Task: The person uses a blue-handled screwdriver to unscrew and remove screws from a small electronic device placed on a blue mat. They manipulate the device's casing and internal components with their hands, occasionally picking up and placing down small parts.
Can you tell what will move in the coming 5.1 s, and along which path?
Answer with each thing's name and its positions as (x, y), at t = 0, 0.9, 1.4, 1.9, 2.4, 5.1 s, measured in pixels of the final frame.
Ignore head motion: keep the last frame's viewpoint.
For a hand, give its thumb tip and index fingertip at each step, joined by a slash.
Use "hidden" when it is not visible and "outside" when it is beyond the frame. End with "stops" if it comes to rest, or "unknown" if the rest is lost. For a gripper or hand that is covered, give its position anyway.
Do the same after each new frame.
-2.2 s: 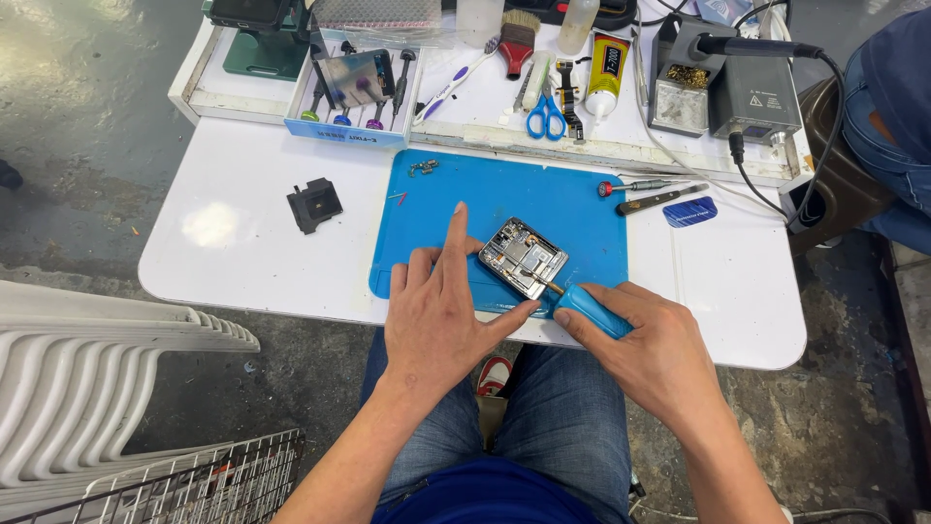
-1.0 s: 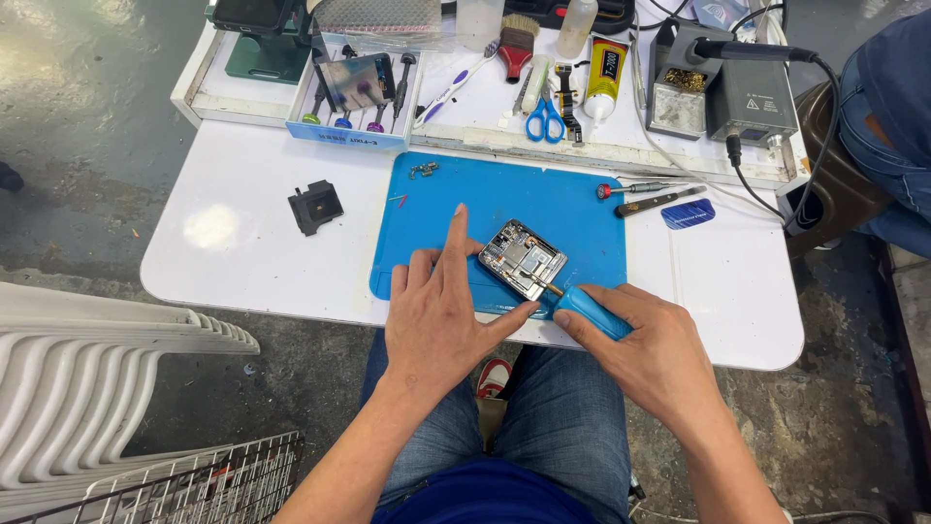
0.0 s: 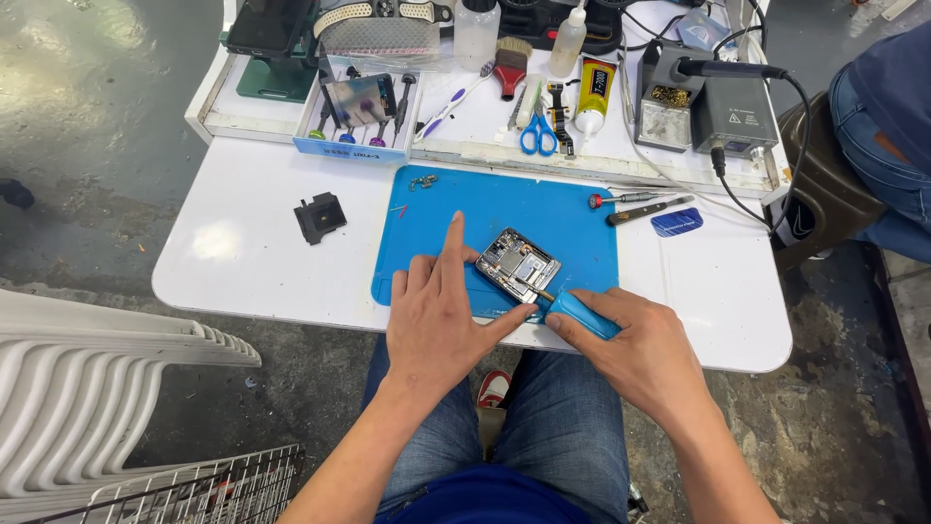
blue-handled screwdriver: (580, 313) (597, 302) (596, 305) (599, 295) (610, 304) hidden
left hand: (533, 308)/(461, 218) (317, 4)/outside outside (491, 249)/(481, 240) (469, 226)/(451, 264) (368, 393)/(344, 415)
right hand: (555, 313)/(571, 299) (582, 310)/(590, 281) (582, 312)/(588, 283) (583, 289)/(594, 286) (591, 305)/(599, 290) unknown

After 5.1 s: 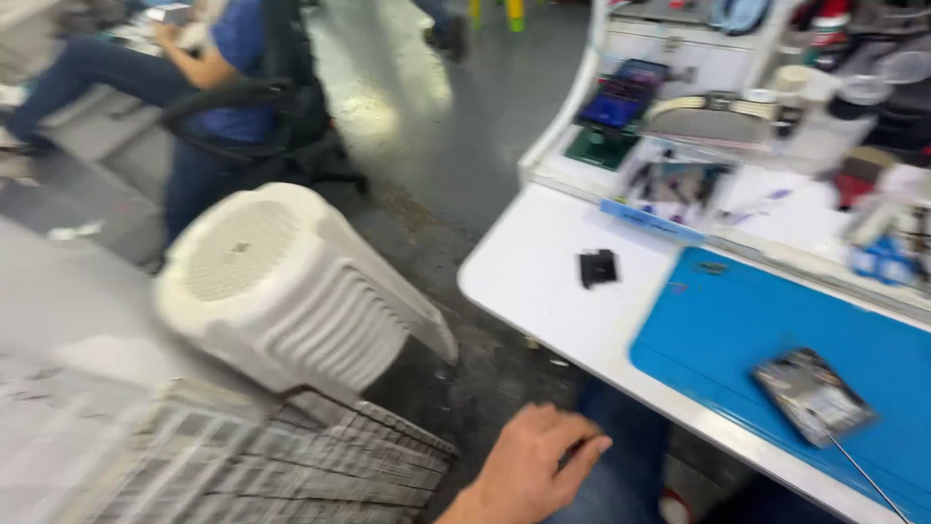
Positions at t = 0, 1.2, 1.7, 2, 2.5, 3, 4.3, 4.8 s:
opened phone with exposed internals: (812, 396) (814, 377) (812, 378) (813, 379) (815, 381) stops
left hand: (602, 436)/(573, 443) (805, 428)/(763, 290) (806, 426)/(762, 292) (807, 427)/(763, 292) (810, 427)/(766, 292) stops

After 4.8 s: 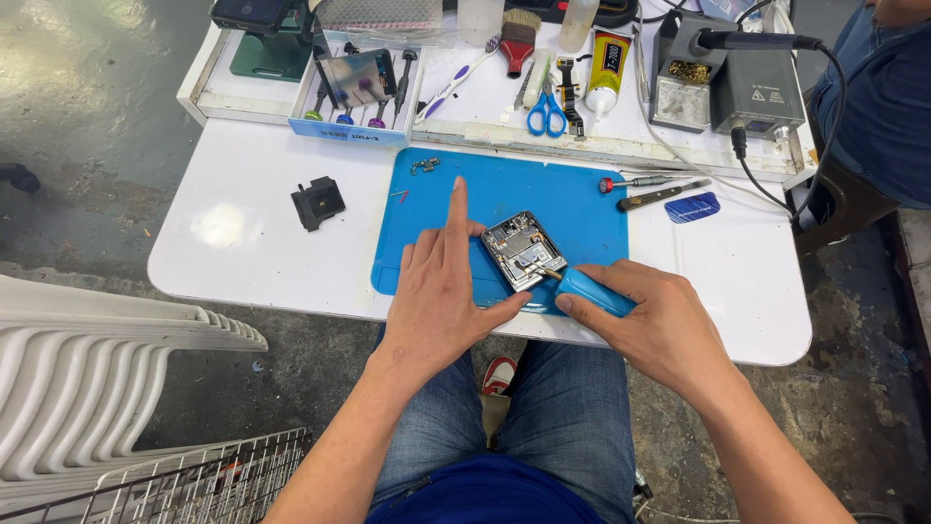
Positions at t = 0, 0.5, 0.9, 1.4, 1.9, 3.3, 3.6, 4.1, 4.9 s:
blue-handled screwdriver: (591, 291) (613, 283) (615, 285) (640, 249) (673, 219) stops
left hand: (531, 296)/(461, 187) (474, 221)/(491, 200) (484, 228)/(475, 239) (346, 379)/(350, 388) (419, 395)/(415, 380) (526, 293)/(467, 194) (526, 294)/(467, 194) (523, 290)/(470, 195) (502, 271)/(473, 212)
right hand: (567, 304)/(576, 266) (589, 284)/(602, 266) (593, 280)/(606, 267) (621, 255)/(640, 226) (666, 172)/(648, 165) (514, 240)/(504, 235) (513, 239)/(503, 234) (518, 239)/(511, 235) (510, 240)/(498, 233)

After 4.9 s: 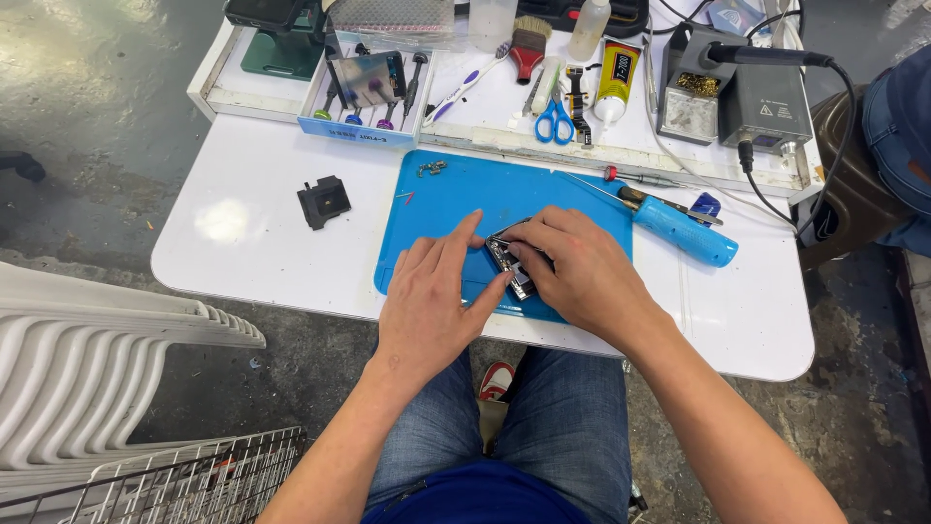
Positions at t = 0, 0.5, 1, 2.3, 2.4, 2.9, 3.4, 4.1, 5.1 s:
blue-handled screwdriver: (681, 230) (681, 230) (681, 230) (681, 230) (681, 230) (681, 230) (681, 230) (679, 257) (641, 319)
small thin metal blade: (505, 245) (507, 245) (508, 242) (506, 243) (506, 244) (563, 244) (649, 176) hidden hidden
left hand: (507, 277)/(480, 217) (507, 277)/(478, 215) (499, 271)/(483, 224) (499, 273)/(483, 224) (499, 273)/(483, 226) (489, 239)/(481, 250) (392, 264)/(387, 262) (452, 172)/(447, 170) (548, 300)/(510, 189)
right hand: (516, 246)/(504, 239) (520, 249)/(508, 243) (520, 245)/(510, 240) (517, 245)/(501, 242) (519, 245)/(503, 242) (581, 246)/(567, 239) (664, 181)/(659, 176) (667, 269)/(680, 234) (614, 324)/(610, 286)

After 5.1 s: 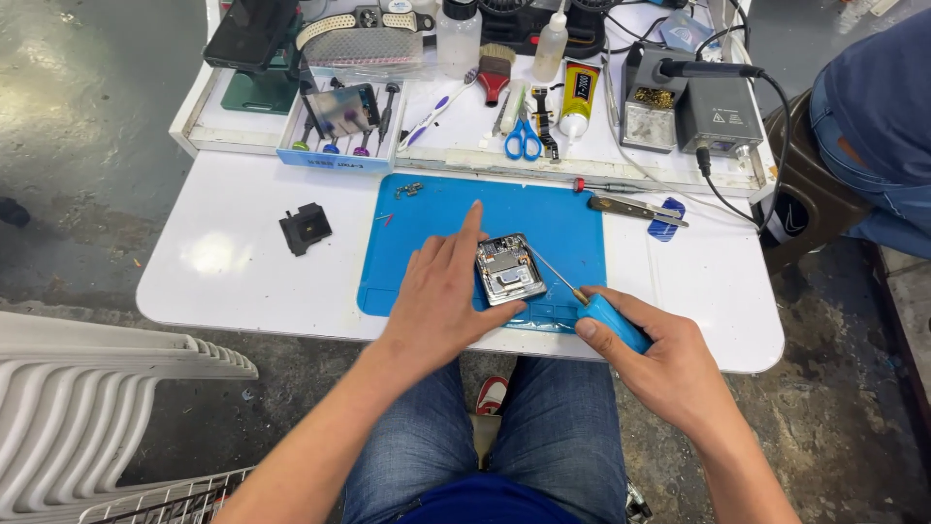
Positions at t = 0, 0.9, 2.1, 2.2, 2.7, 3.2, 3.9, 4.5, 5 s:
blue-handled screwdriver: (611, 320) (581, 308) (584, 311) (583, 311) (581, 309) stops
left hand: (524, 309)/(480, 205) (529, 321)/(461, 235) stops
right hand: (585, 327)/(582, 291) (558, 322)/(573, 286) (561, 322)/(575, 294) (561, 321)/(572, 296) (558, 318)/(569, 295) stops

